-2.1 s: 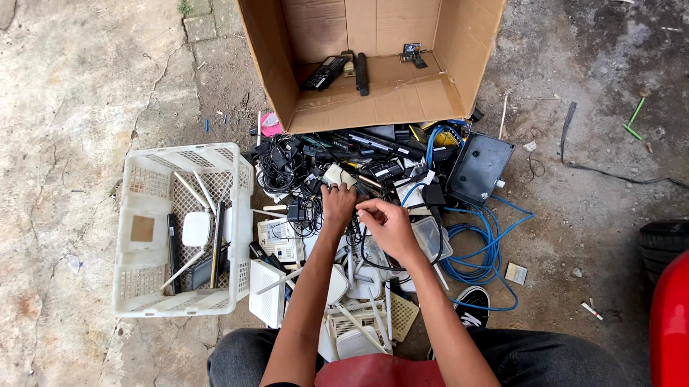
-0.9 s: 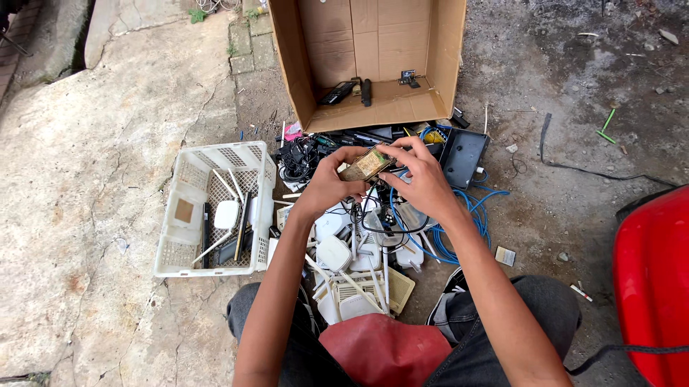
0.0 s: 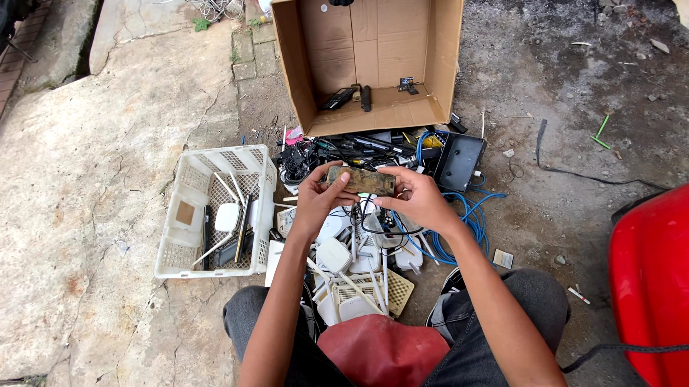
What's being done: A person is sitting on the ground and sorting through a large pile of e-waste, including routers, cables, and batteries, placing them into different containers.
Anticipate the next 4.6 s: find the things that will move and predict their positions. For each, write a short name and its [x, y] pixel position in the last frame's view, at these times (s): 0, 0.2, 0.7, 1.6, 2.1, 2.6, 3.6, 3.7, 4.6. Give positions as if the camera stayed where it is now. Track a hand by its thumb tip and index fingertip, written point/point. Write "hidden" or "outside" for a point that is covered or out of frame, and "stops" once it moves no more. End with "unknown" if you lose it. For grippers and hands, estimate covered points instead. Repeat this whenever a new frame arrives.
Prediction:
rusty rectangular power adapter: [362, 181] [362, 179] [365, 183] [363, 177] [366, 177] [369, 173] [304, 173] [287, 183] [242, 247]
left hand: [347, 175]/[343, 162] [352, 182]/[343, 165] [344, 184]/[343, 172] [355, 193]/[338, 164] [356, 191]/[341, 168] [356, 189]/[337, 161] [287, 179]/[292, 175] [263, 189]/[273, 187] [238, 256]/[240, 259]
right hand: [377, 201]/[379, 168] [384, 191]/[382, 167] [389, 186]/[380, 195] [379, 191]/[379, 158] [380, 186]/[379, 156] [390, 162]/[387, 180] [312, 166]/[316, 166] [293, 175]/[297, 180] [251, 244]/[247, 243]

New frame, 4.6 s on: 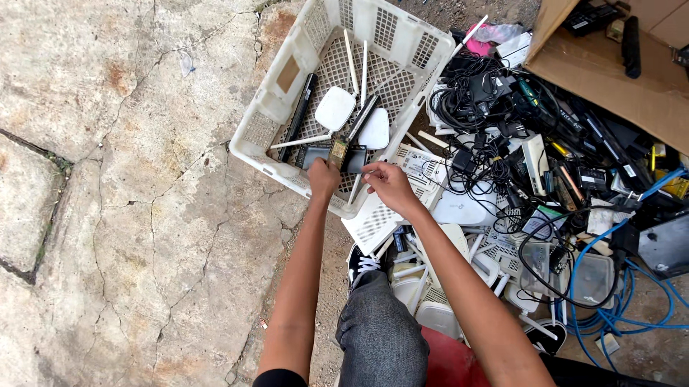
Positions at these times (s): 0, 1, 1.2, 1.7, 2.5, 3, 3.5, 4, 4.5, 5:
rusty rectangular power adapter: [338, 153] [323, 145] stops
white power bank: [550, 158] [550, 158] [550, 158] [550, 158] [550, 158] [530, 157] [610, 178] outside outside outside
left hand: [329, 161]/[328, 163] [609, 230]/[604, 217] [673, 288]/[667, 275] [586, 283]/[601, 263] [524, 176]/[523, 172] [519, 139]/[499, 141] [553, 137]/[535, 134] outside/[688, 241] [669, 327]/[646, 302] [667, 309]/[655, 254]
right hand: [368, 177]/[362, 169] [595, 245]/[577, 233] outside/[667, 305] outside [630, 217]/[623, 205] [590, 193]/[584, 185] [639, 223]/[640, 206] outside outside outside

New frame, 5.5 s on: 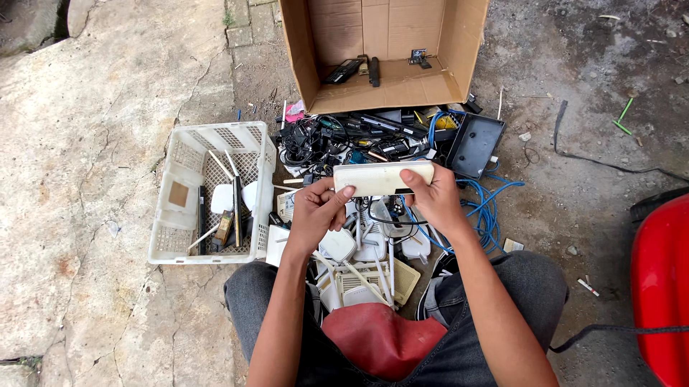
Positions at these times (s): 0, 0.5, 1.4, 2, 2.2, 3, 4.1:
white power bank: [383, 178] [387, 162] [387, 147] [390, 153] [388, 154] [378, 156] [403, 148]
left hand: [353, 189]/[353, 183] [357, 173]/[357, 170] [366, 174]/[338, 114] [366, 181]/[346, 135] [363, 179]/[345, 137] [365, 184]/[346, 135] [370, 216]/[386, 209]
right hand: [400, 167]/[402, 189] [412, 144]/[398, 160] [409, 148]/[410, 122] [404, 175]/[412, 130] [402, 175]/[409, 133] [388, 177]/[393, 125] [416, 134]/[422, 128]

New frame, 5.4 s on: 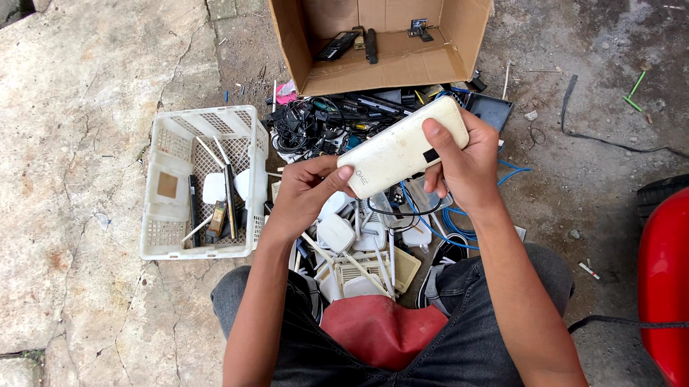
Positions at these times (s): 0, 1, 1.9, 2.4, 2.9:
white power bank: [403, 147] [376, 130] [349, 85] [349, 78] [348, 57]
left hand: [348, 170]/[356, 165] [369, 158]/[362, 143] [342, 92]/[337, 96] [343, 94]/[335, 95] [358, 104]/[359, 103]
right hand: [429, 120]/[427, 132] [399, 113]/[404, 95] [360, 97]/[356, 92] [352, 57]/[347, 53] outside

